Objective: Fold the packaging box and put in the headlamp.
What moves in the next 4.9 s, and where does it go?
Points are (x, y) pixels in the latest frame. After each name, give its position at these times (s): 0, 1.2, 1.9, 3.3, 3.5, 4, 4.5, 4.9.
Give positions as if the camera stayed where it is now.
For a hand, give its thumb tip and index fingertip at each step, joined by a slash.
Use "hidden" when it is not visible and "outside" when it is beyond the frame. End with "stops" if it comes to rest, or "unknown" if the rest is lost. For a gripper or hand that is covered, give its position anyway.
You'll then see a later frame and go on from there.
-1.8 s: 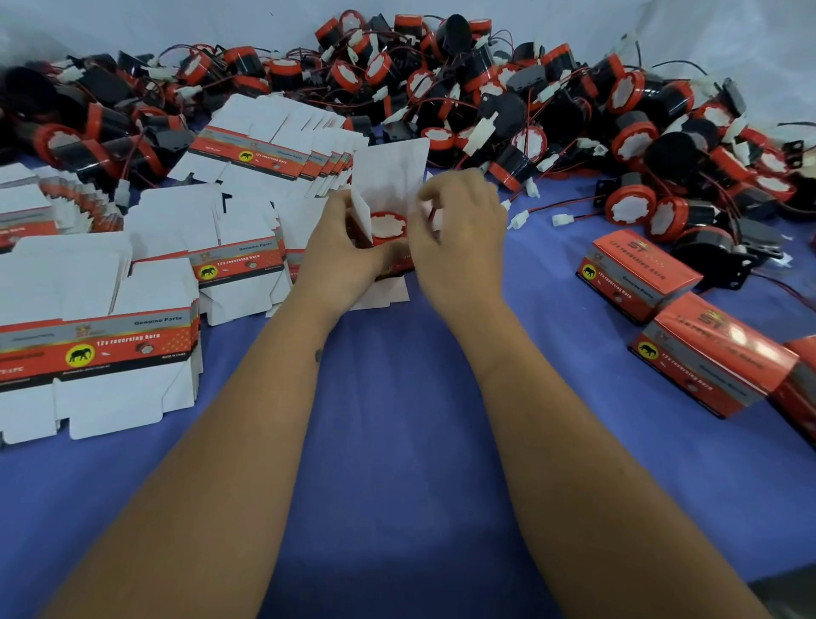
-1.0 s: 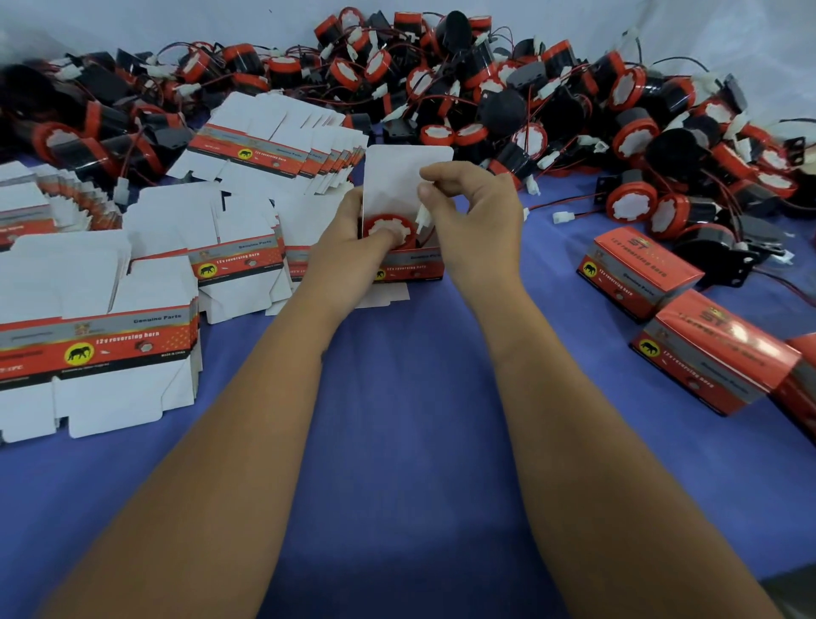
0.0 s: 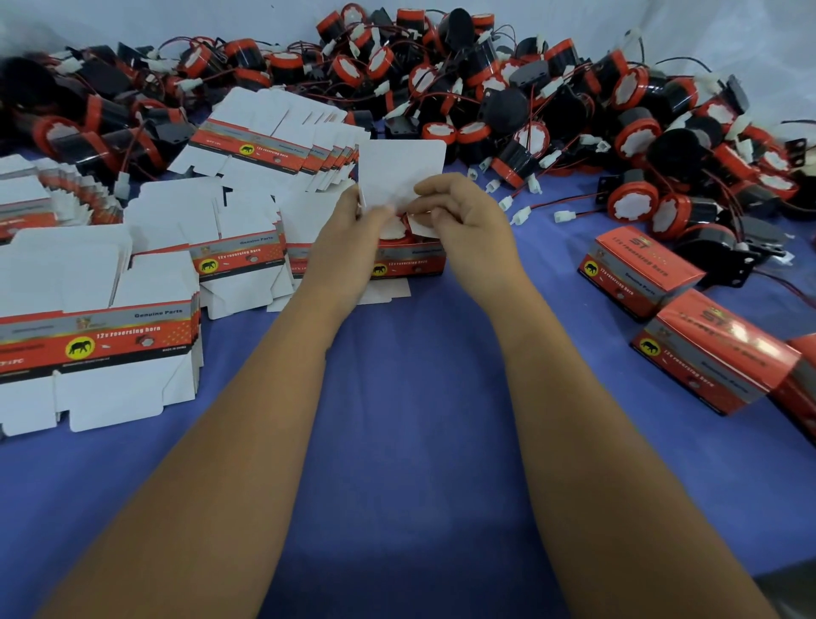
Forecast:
red cardboard packaging box: (403, 230) (402, 244) (400, 247) (415, 229) (452, 210) (496, 255) (650, 271) (652, 275)
red cardboard packaging box: (300, 257) (300, 257) (300, 257) (300, 257) (300, 257) (300, 257) (376, 260) (384, 257)
left hand: (386, 203)/(392, 192) (378, 223)/(389, 207) (382, 218)/(395, 202) (350, 182)/(378, 167) (330, 165)/(361, 169) (325, 186)/(361, 191) (370, 239)/(367, 225) (358, 230)/(375, 210)
right hand: (442, 216)/(417, 195) (426, 240)/(406, 216) (416, 219)/(407, 210) (460, 221)/(450, 218) (372, 232)/(363, 225) (381, 229)/(391, 199) (536, 217)/(546, 212) (371, 261)/(405, 250)

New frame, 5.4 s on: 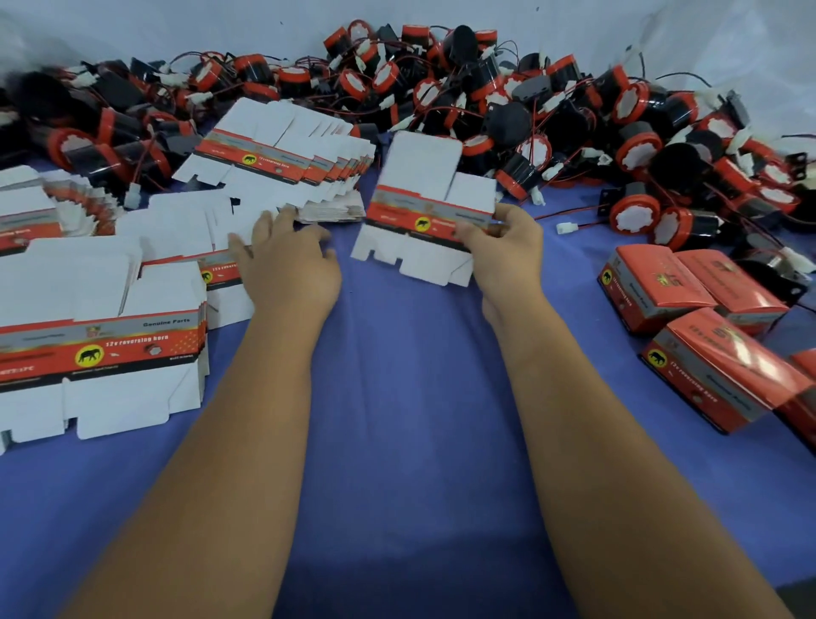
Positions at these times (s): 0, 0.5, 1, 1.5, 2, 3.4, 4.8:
red cardboard packaging box: (427, 214) (435, 217) (426, 187) (417, 222) (371, 217) (418, 222) (404, 240)
left hand: (322, 247)/(321, 232) (429, 270)/(401, 196) (393, 214)/(395, 182) (375, 188)/(403, 158) (307, 177)/(341, 187) (401, 209)/(406, 179) (391, 231)/(390, 189)
right hand: (460, 226)/(472, 210) (478, 200)/(479, 200) (427, 222)/(438, 185) (434, 243)/(439, 177) (377, 239)/(399, 186) (441, 195)/(434, 205) (408, 233)/(420, 205)

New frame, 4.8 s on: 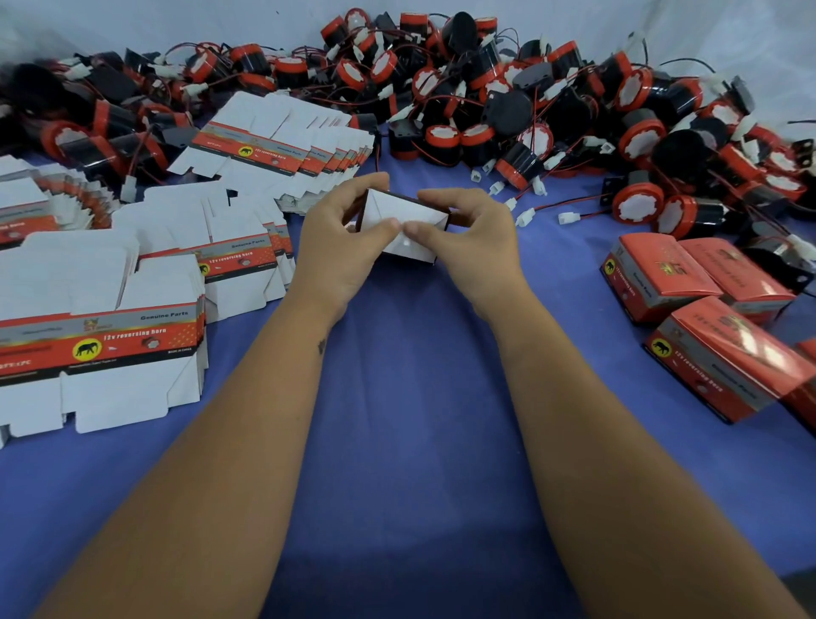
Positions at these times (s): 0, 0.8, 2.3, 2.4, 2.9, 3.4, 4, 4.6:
red cardboard packaging box: (403, 226) (396, 234) (402, 187) (389, 185) (393, 200) stops
red and black wired horn: (518, 165) (518, 165) (518, 165) (518, 165) (510, 151) (511, 162) (474, 188) (394, 197)
left hand: (391, 222)/(389, 178) (371, 180)/(398, 183) (424, 233)/(373, 162) (430, 228)/(368, 179) (421, 241)/(362, 194) (412, 242)/(365, 199) (413, 245)/(362, 190) (426, 234)/(387, 187)
right hand: (408, 224)/(420, 195) (426, 197)/(419, 212) (449, 186)/(464, 170) (457, 201)/(466, 181) (497, 171)/(546, 123) (499, 157)/(520, 154) (472, 186)/(480, 185) (400, 193)/(420, 203)

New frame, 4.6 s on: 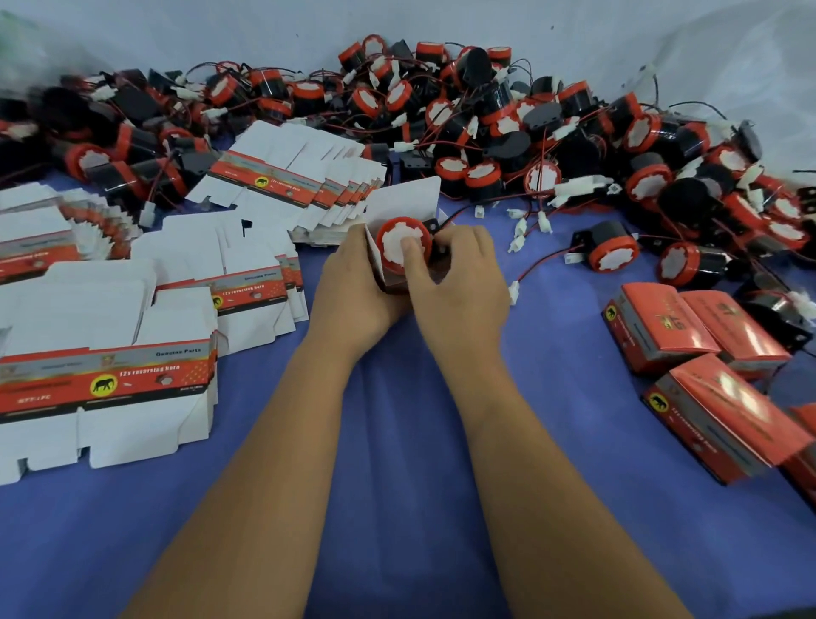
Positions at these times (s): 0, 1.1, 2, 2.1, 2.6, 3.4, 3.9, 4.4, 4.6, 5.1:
red cardboard packaging box: (402, 240) (413, 260) (409, 266) (407, 265) (409, 271) (416, 289) (409, 284) (405, 281) (407, 283) (417, 273)
red and black wired horn: (404, 244) (395, 264) (393, 266) (392, 266) (394, 269) hidden hidden hidden hidden hidden
left hand: (433, 279)/(397, 230) (411, 255)/(396, 224) (405, 259)/(403, 230) (404, 260)/(402, 228) (371, 228)/(410, 237) (380, 262)/(398, 253) (380, 265)/(396, 249) (389, 274)/(404, 243) (391, 267)/(397, 240) (388, 274)/(401, 249)
right hand: (410, 238)/(429, 247) (468, 218)/(493, 192) (423, 254)/(419, 231) (425, 258)/(425, 252) (445, 242)/(427, 239) (444, 273)/(424, 260) (433, 273)/(421, 258) (419, 275)/(417, 253) (429, 263)/(421, 249) (439, 269)/(439, 266)

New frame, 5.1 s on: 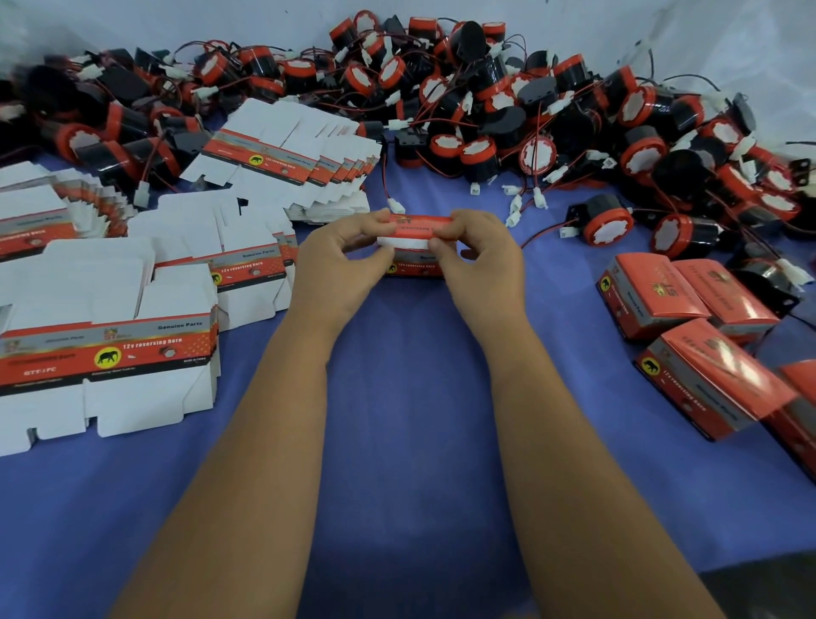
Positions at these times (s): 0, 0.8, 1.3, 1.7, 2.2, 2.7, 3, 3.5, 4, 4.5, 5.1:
red cardboard packaging box: (414, 245) (433, 252) (494, 242) (624, 281) (599, 279) stops
red cardboard packaging box: (222, 264) (222, 264) (222, 264) (222, 264) (222, 264) (283, 269) (279, 273) (410, 213) (410, 198) (426, 207) (426, 235)
left hand: (386, 248)/(398, 223) (364, 221)/(384, 207) (359, 223)/(382, 215) (358, 237)/(384, 229) (353, 250)/(358, 219) (358, 240)/(362, 201) (350, 229)/(360, 207) (419, 257)/(391, 199) (380, 219)/(385, 229) (377, 213)/(383, 227) (395, 265)/(408, 183)
right hand: (436, 243)/(436, 239) (467, 234)/(460, 212) (416, 264)/(414, 251) (546, 260)/(532, 254) (449, 249)/(441, 233) (396, 249)/(401, 227) (378, 277)/(386, 267) (461, 222)/(455, 217) (414, 239)/(436, 211) (451, 238)/(481, 168) (461, 223)/(448, 217)

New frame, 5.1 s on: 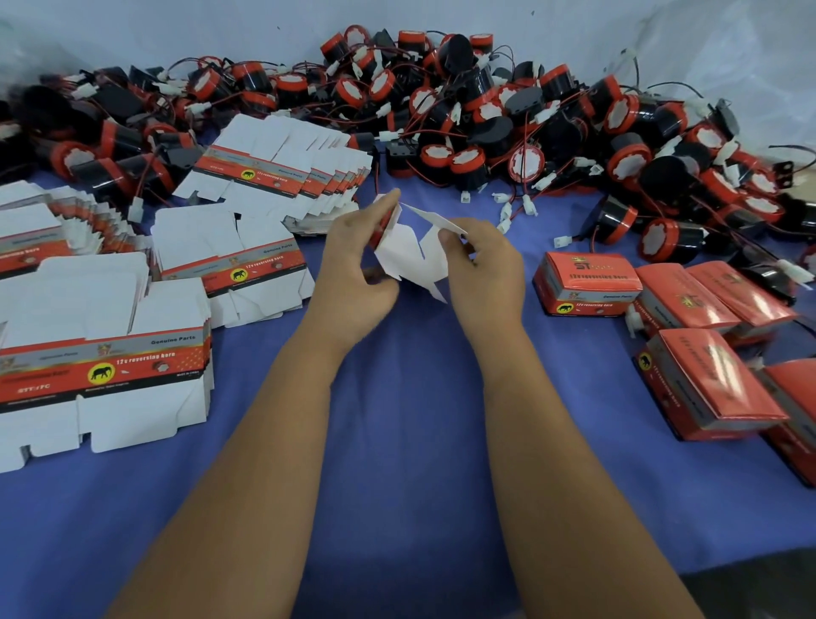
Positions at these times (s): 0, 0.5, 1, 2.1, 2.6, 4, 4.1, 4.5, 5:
red cardboard packaging box: (414, 245) (416, 247) (388, 236) (407, 248) (403, 248) (402, 256) (402, 251) (414, 242) (378, 208)
left hand: (386, 274)/(397, 194) (404, 238)/(400, 215) (350, 206)/(358, 182) (378, 226)/(391, 198) (366, 225)/(380, 197) (384, 247)/(386, 205) (378, 230)/(383, 205) (381, 209)/(362, 181) (395, 244)/(351, 220)
right hand: (450, 232)/(437, 227) (437, 226)/(430, 216) (406, 220)/(408, 214) (430, 215)/(419, 214) (423, 236)/(407, 203) (431, 230)/(419, 214) (442, 219)/(423, 217) (448, 215)/(433, 207) (457, 237)/(476, 207)

